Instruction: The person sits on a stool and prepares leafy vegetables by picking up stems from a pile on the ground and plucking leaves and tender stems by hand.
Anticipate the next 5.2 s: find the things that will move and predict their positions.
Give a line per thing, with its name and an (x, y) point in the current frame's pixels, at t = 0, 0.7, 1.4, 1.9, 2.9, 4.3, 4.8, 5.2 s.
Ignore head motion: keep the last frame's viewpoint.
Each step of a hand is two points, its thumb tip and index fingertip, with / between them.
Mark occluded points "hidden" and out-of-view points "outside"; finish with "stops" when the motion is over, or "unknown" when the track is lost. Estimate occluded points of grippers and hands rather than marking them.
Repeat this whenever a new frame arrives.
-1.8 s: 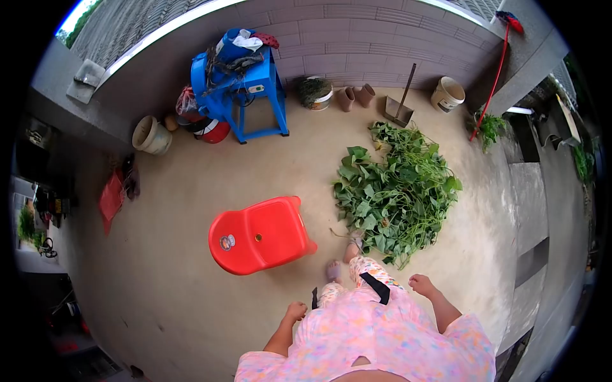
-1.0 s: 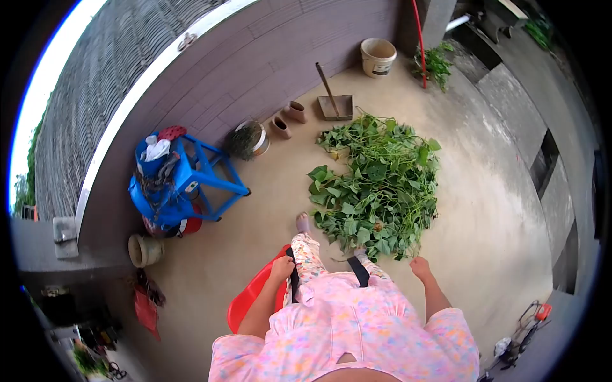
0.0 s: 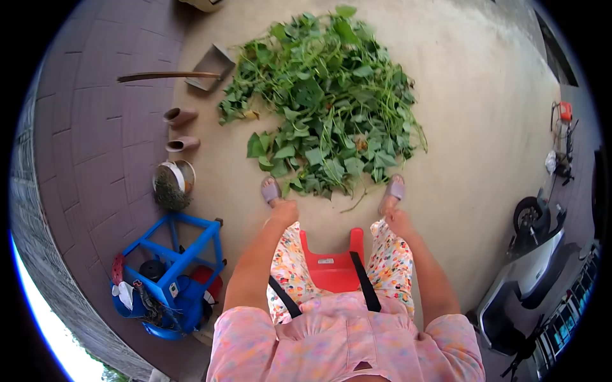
red plastic stool: (333, 269) (324, 287) (336, 249) (339, 223) (343, 223) hidden hidden hidden
left hand: (293, 210)/(293, 208) (354, 261)/(347, 254) (370, 227)/(363, 219) (345, 213)/(340, 205) (337, 230)/(333, 226) (265, 173)/(260, 171) (271, 172)/(266, 171) (273, 172)/(268, 172)
right hand: (388, 214)/(389, 213) (385, 178)/(383, 176) (395, 149)/(396, 147) (388, 154)/(391, 148) (386, 138)/(388, 132) (424, 190)/(429, 188) (425, 195)/(431, 192) (433, 191)/(435, 191)

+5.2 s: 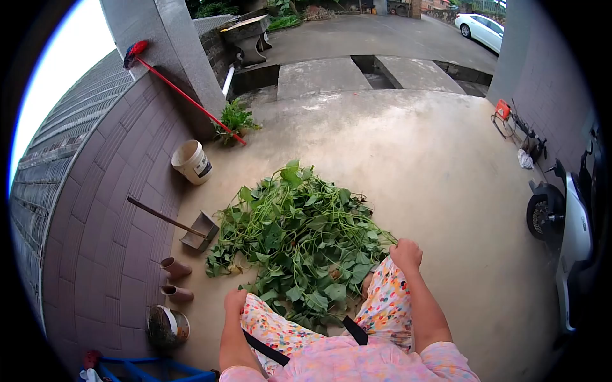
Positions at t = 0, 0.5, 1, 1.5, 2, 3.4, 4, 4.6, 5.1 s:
long leafy vine: hidden hidden hidden hidden (372, 224) (296, 202) (275, 204) (335, 245) (332, 255)
left hand: (243, 293)/(241, 297) (245, 284)/(237, 286) (232, 295)/(226, 298) (240, 290)/(231, 291) (329, 256)/(326, 256) (244, 142)/(245, 151) (264, 127)/(264, 133) (352, 309)/(351, 306) (359, 320)/(357, 317)
right hand: (396, 248)/(401, 248) (394, 241)/(399, 245) (395, 240)/(399, 241) (387, 225)/(389, 226) (388, 212)/(392, 215) (374, 225)/(377, 223) (361, 223)/(366, 223) (341, 241)/(348, 239) (331, 253)/(336, 256)

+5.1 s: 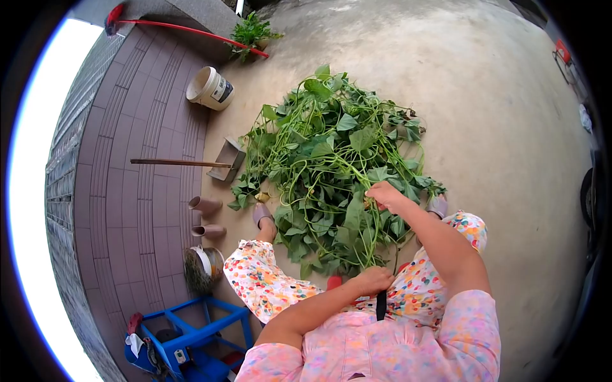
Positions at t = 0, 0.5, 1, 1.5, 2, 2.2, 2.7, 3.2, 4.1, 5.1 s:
long leafy vine: (366, 196) (350, 197) (340, 209) (309, 189) (307, 159) (346, 208) (344, 228) (353, 230) (350, 223) (355, 188)
left hand: (388, 285)/(387, 281) (297, 197)/(299, 197) (308, 193)/(310, 197) (243, 181)/(246, 190) (327, 177)/(327, 190) (359, 218)/(356, 229) (392, 235)/(388, 245) (405, 250)/(399, 259) (417, 265)/(414, 261) (318, 200)/(314, 194)
right hand: (366, 193)/(372, 198) (372, 231)/(375, 230) (378, 263)/(387, 254) (383, 218)/(388, 213) (415, 158)/(415, 159) (407, 163)/(405, 165) (356, 236)/(354, 219) (383, 189)/(389, 191) (347, 208)/(347, 212) (372, 194)/(377, 193)

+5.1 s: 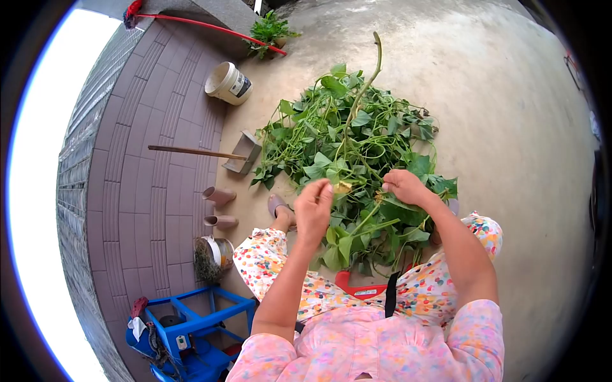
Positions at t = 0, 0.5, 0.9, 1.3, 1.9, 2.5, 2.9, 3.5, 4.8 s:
bunch of plucked leaf stems: hidden hidden (339, 222) (343, 222) (323, 220) (328, 220) (350, 232) (338, 231) (337, 218)
left hand: (331, 188)/(327, 183) (337, 183)/(337, 186) (346, 180)/(348, 187) (344, 178)/(346, 181) (336, 186)/(332, 187) (335, 181)/(334, 190) (362, 186)/(364, 197) (348, 190)/(347, 190) (349, 181)/(345, 182)
right hand: (385, 187)/(390, 186) (384, 196)/(387, 194) (376, 185)/(381, 183) (371, 200)/(378, 203) (382, 182)/(389, 187) (378, 184)/(385, 190) (375, 188)/(382, 192) (367, 189)/(375, 194) (378, 179)/(377, 190)

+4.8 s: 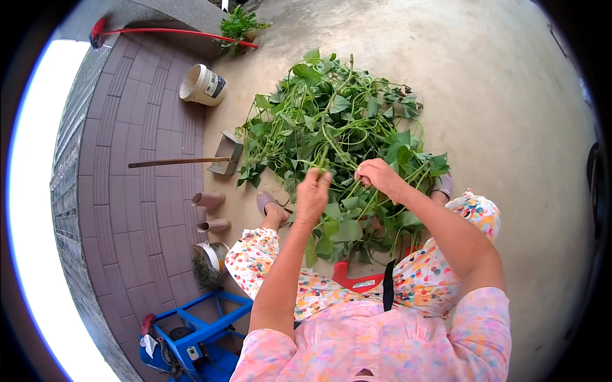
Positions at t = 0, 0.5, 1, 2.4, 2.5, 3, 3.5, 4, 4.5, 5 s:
long leafy vine: (356, 174) (356, 178) (349, 178) (350, 186) (352, 184) (354, 180) (357, 182) (357, 174) (352, 165) (366, 154)
bunch of plucked leaf stems: (320, 215) (327, 226) (316, 217) (320, 226) (308, 219) (324, 228) (323, 229) (320, 225) (317, 220) (291, 208)
left hand: (328, 174)/(325, 175) (344, 185)/(341, 189) (328, 176)/(326, 173) (336, 181)/(329, 183) (318, 176)/(316, 178) (356, 190)/(352, 191) (364, 193)/(371, 206) (358, 191)/(364, 197) (341, 180)/(347, 183) (288, 180)/(298, 186)
right hand: (359, 168)/(360, 180) (360, 177)/(367, 173) (352, 183)/(363, 184) (350, 183)/(361, 185) (353, 184)/(364, 186) (354, 178)/(362, 187) (352, 183)/(354, 190) (351, 171)/(354, 180) (345, 160)/(345, 171) (362, 131)/(361, 143)

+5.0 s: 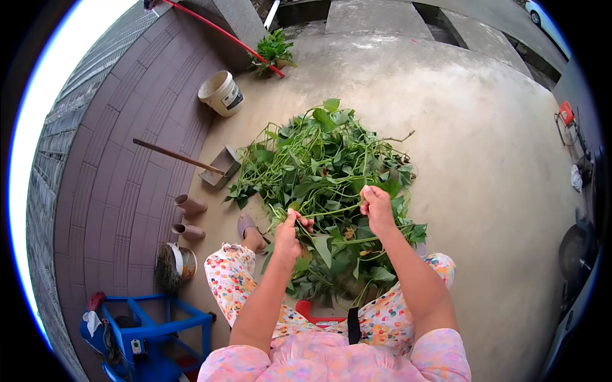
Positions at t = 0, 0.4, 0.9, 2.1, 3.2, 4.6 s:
long leafy vine: (363, 205) (345, 221) (328, 230) (319, 243) (346, 224) (336, 231)
bunch of plucked leaf stems: (286, 234) (203, 228) (244, 303) (216, 300) hidden hidden
left hand: (291, 210)/(298, 217) (187, 210)/(189, 213) (227, 294)/(228, 295) (179, 253)/(177, 250) (311, 212)/(316, 203) (317, 207)/(314, 208)
right hand: (365, 186)/(362, 196) (357, 196)/(356, 203) (344, 214)/(346, 220) (331, 226)/(333, 234) (360, 250)/(360, 240) (350, 241)/(357, 242)

